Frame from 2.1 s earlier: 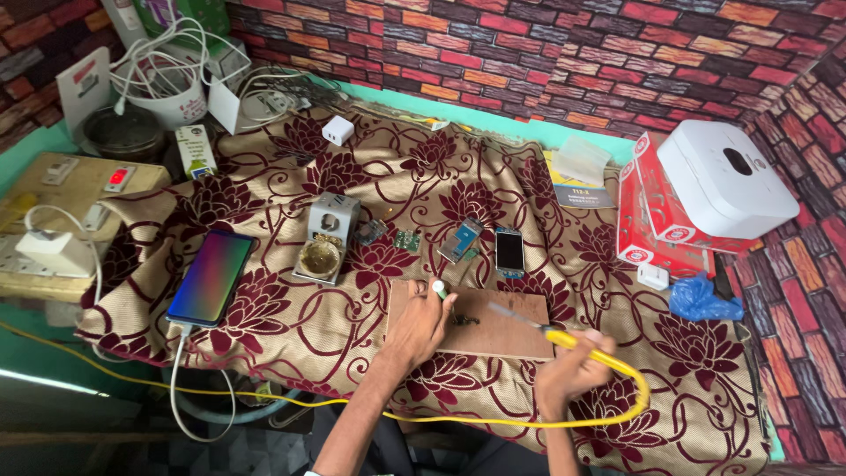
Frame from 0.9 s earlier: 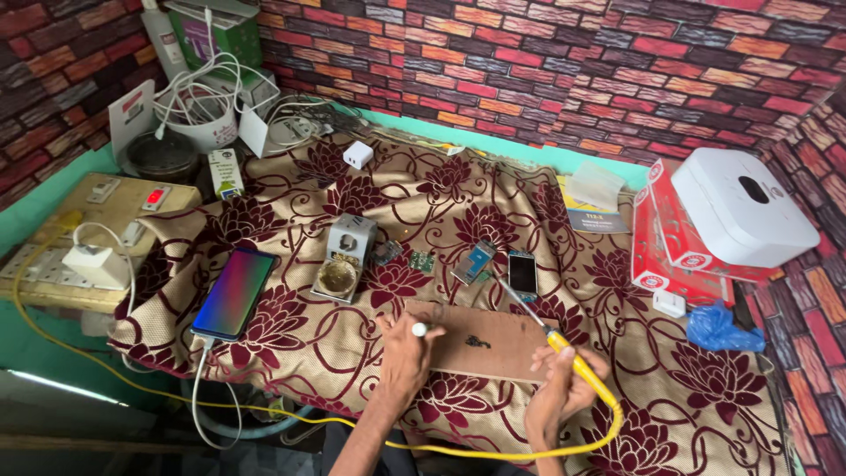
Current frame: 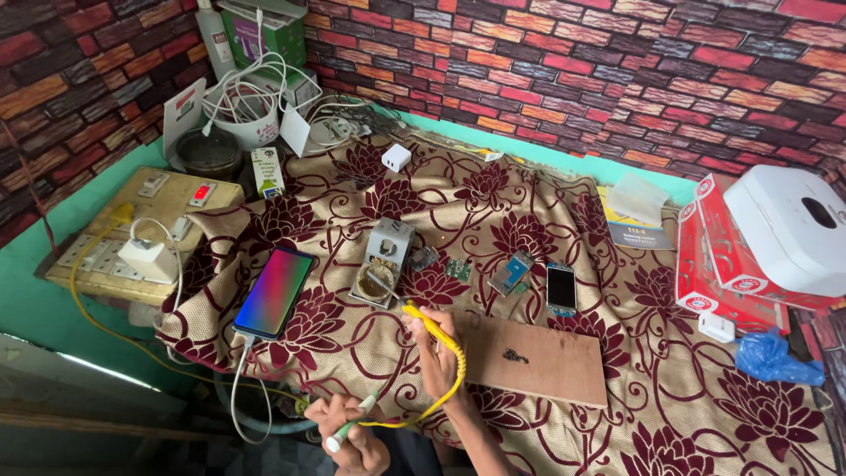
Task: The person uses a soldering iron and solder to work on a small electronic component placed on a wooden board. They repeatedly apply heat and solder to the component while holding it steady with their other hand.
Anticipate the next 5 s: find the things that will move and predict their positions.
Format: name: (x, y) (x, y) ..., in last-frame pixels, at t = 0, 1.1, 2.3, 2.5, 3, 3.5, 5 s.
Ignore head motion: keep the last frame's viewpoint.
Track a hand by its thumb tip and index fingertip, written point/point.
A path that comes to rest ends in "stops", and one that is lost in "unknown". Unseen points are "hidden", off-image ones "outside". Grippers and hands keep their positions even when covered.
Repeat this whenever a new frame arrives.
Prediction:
yellow soldering iron: (415, 313) (413, 310) (564, 367) (641, 398) (628, 383) (607, 388) (598, 385)
green precision screwdriver with white cap: (352, 420) (363, 437) (357, 437) (386, 385) (496, 342) (496, 337) (494, 334)
left hand: (356, 422)/(358, 406) (363, 447)/(362, 440) (365, 436)/(366, 418) (405, 384)/(404, 385) (498, 337)/(492, 342) (493, 336)/(496, 337) (491, 335)/(497, 335)
right hand: (419, 325)/(419, 314) (417, 319)/(415, 311) (592, 398)/(585, 384) (682, 419)/(644, 414) (646, 401)/(630, 384) (637, 390)/(613, 390) (621, 381)/(602, 384)

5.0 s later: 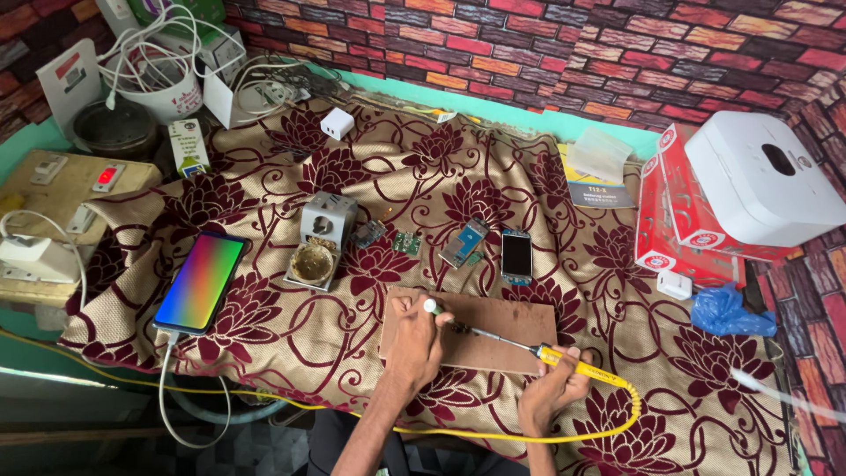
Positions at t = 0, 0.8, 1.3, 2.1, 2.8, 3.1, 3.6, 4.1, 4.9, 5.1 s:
right hand: (572, 350)/(554, 354) (576, 349)/(560, 357) (581, 350)/(564, 356) (593, 358)/(571, 359) (597, 359)/(576, 360) (590, 357)/(572, 360) (580, 361)/(574, 355) (575, 351)/(557, 354) (582, 354)/(563, 359) (574, 351)/(560, 357)

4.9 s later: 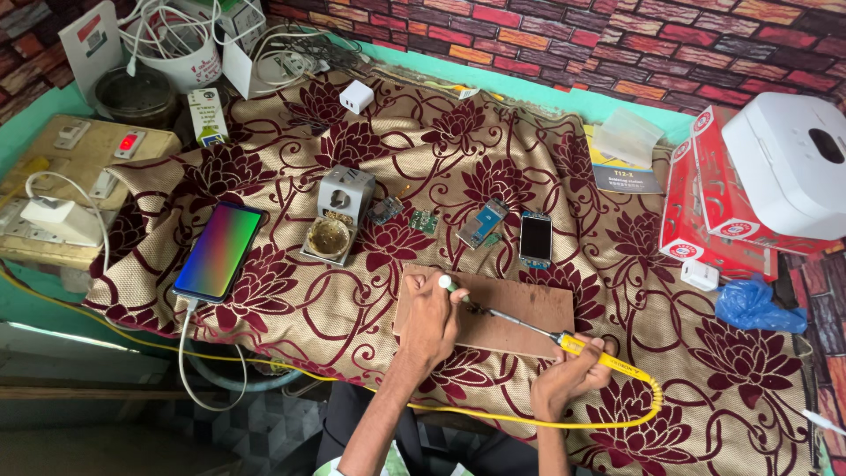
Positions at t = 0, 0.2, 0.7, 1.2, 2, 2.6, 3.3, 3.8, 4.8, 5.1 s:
yellow soldering iron: (571, 344) (567, 343) (566, 342) (571, 346) (564, 343) (577, 351) (569, 353) (586, 349) (586, 352) (591, 354)
green precision screwdriver with white cap: (455, 291) (457, 289) (456, 290) (455, 290) (455, 291) (456, 290) (456, 297) (444, 304) (454, 273) (460, 272)
left hand: (456, 291)/(452, 297) (455, 293)/(454, 296) (457, 292)/(452, 294) (457, 292)/(452, 295) (453, 296)/(454, 294) (453, 294)/(454, 294) (455, 293)/(452, 297) (411, 310)/(461, 294) (452, 311)/(450, 308) (456, 327)/(474, 321)
right hand: (599, 339)/(579, 344) (591, 337)/(576, 342) (591, 336)/(570, 340) (595, 344)/(580, 345) (587, 338)/(571, 337) (598, 347)/(590, 346) (592, 347)/(580, 343) (616, 351)/(589, 346) stops

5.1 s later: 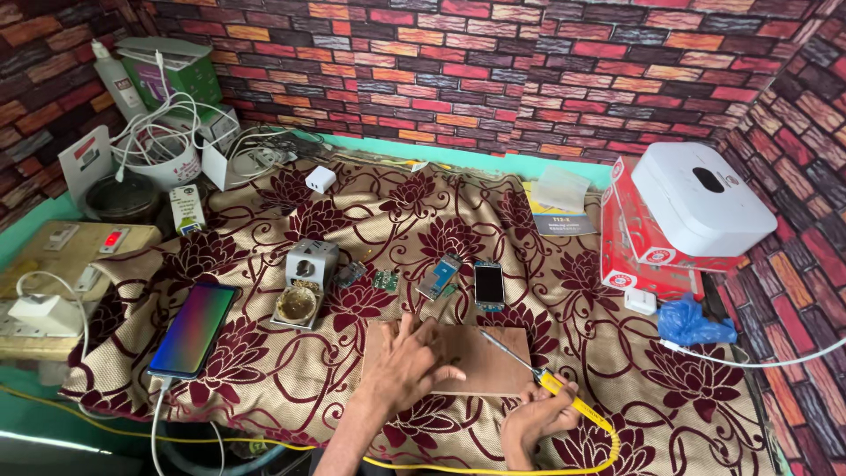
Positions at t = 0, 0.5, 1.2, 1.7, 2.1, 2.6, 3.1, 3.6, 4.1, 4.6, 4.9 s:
yellow soldering iron: (550, 383) (556, 386) (555, 385) (534, 384) (540, 383) (542, 384) (549, 386) (546, 385) (547, 385) (538, 384) (532, 384)
green precision screwdriver with white cap: (415, 319) hidden hidden (411, 337) (406, 349) (401, 342) (448, 328) (423, 340) stops
left hand: (416, 372)/(434, 364) (418, 366)/(420, 362) (411, 366)/(430, 338) (389, 366)/(407, 355) (387, 364)/(407, 349) (389, 352)/(395, 345) (435, 321)/(448, 326) (414, 327)/(427, 337) (411, 321)/(426, 332) (414, 327)/(425, 334) (415, 332)/(427, 337)
right hand: (570, 382)/(548, 382) (572, 386)/(562, 381) (570, 388)/(559, 384) (553, 379)/(535, 382) (560, 378)/(543, 380) (558, 380)/(545, 382) (565, 384)/(550, 388) (561, 383)/(550, 386) (562, 385)/(558, 382) (555, 379)/(545, 376) (553, 376)/(542, 376)

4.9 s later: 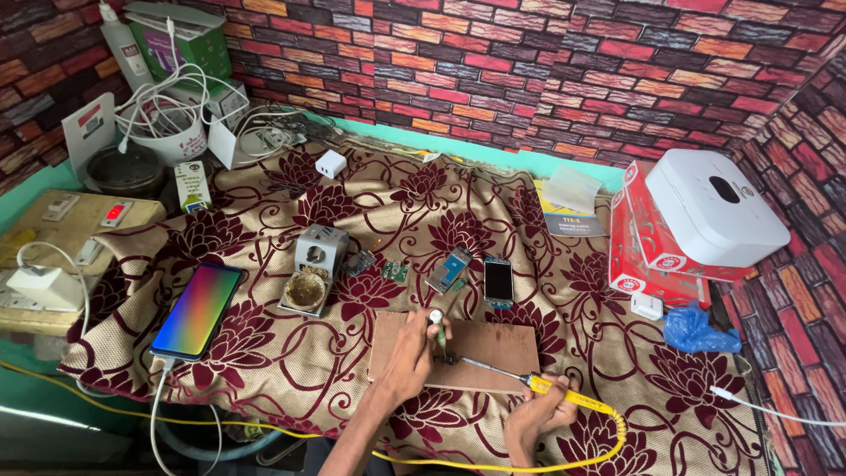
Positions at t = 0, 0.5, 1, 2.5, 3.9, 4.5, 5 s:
yellow soldering iron: (539, 385) (535, 381) (536, 382) (519, 357) (540, 377) (538, 373) (504, 352)
right hand: (561, 379)/(550, 378) (557, 374)/(543, 377) (556, 375)/(550, 367) (532, 343)/(527, 357) (562, 367)/(546, 369) (556, 367)/(546, 372) (504, 337)/(508, 356)

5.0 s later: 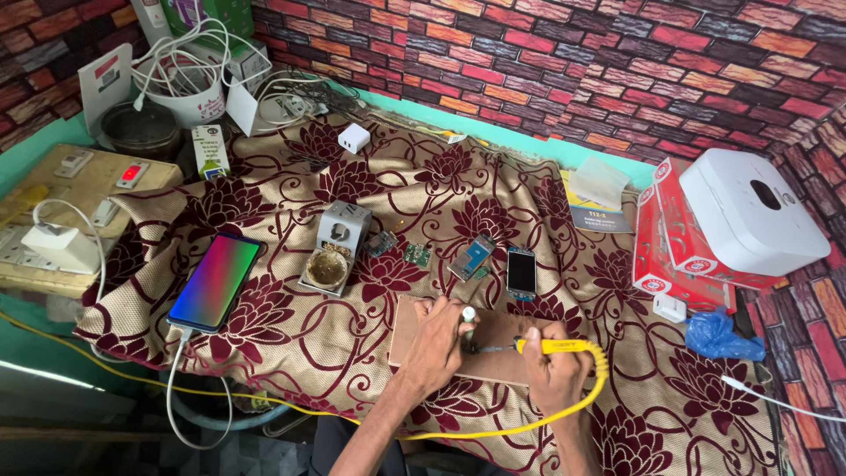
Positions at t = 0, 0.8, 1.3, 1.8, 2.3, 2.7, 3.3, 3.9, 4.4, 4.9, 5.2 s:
yellow soldering iron: (531, 346) (529, 349) (557, 367) (586, 387) (528, 368) (378, 315) (368, 309) (359, 309) (365, 306) (375, 293) (371, 286)
green precision screwdriver with white cap: (469, 327) (464, 321) (463, 325) (435, 307) (380, 384) (340, 349) (345, 335) (349, 337) stops
left hand: (457, 329)/(470, 323) (454, 333)/(468, 318) (452, 323)/(462, 321) (419, 300)/(433, 294) (383, 361)/(386, 350) (347, 372)/(357, 352) (350, 371)/(367, 346) (354, 373)/(366, 352) (355, 373)/(369, 353) stops
right hand: (533, 331)/(535, 350) (523, 347)/(528, 355) (559, 384)/(573, 377) (615, 404)/(585, 383) (544, 387)/(544, 374) (385, 334)/(389, 318) (373, 323)/(378, 309) (365, 327)/(366, 311) (372, 323)/(375, 305) (385, 298)/(386, 287) (377, 292)/(380, 280)

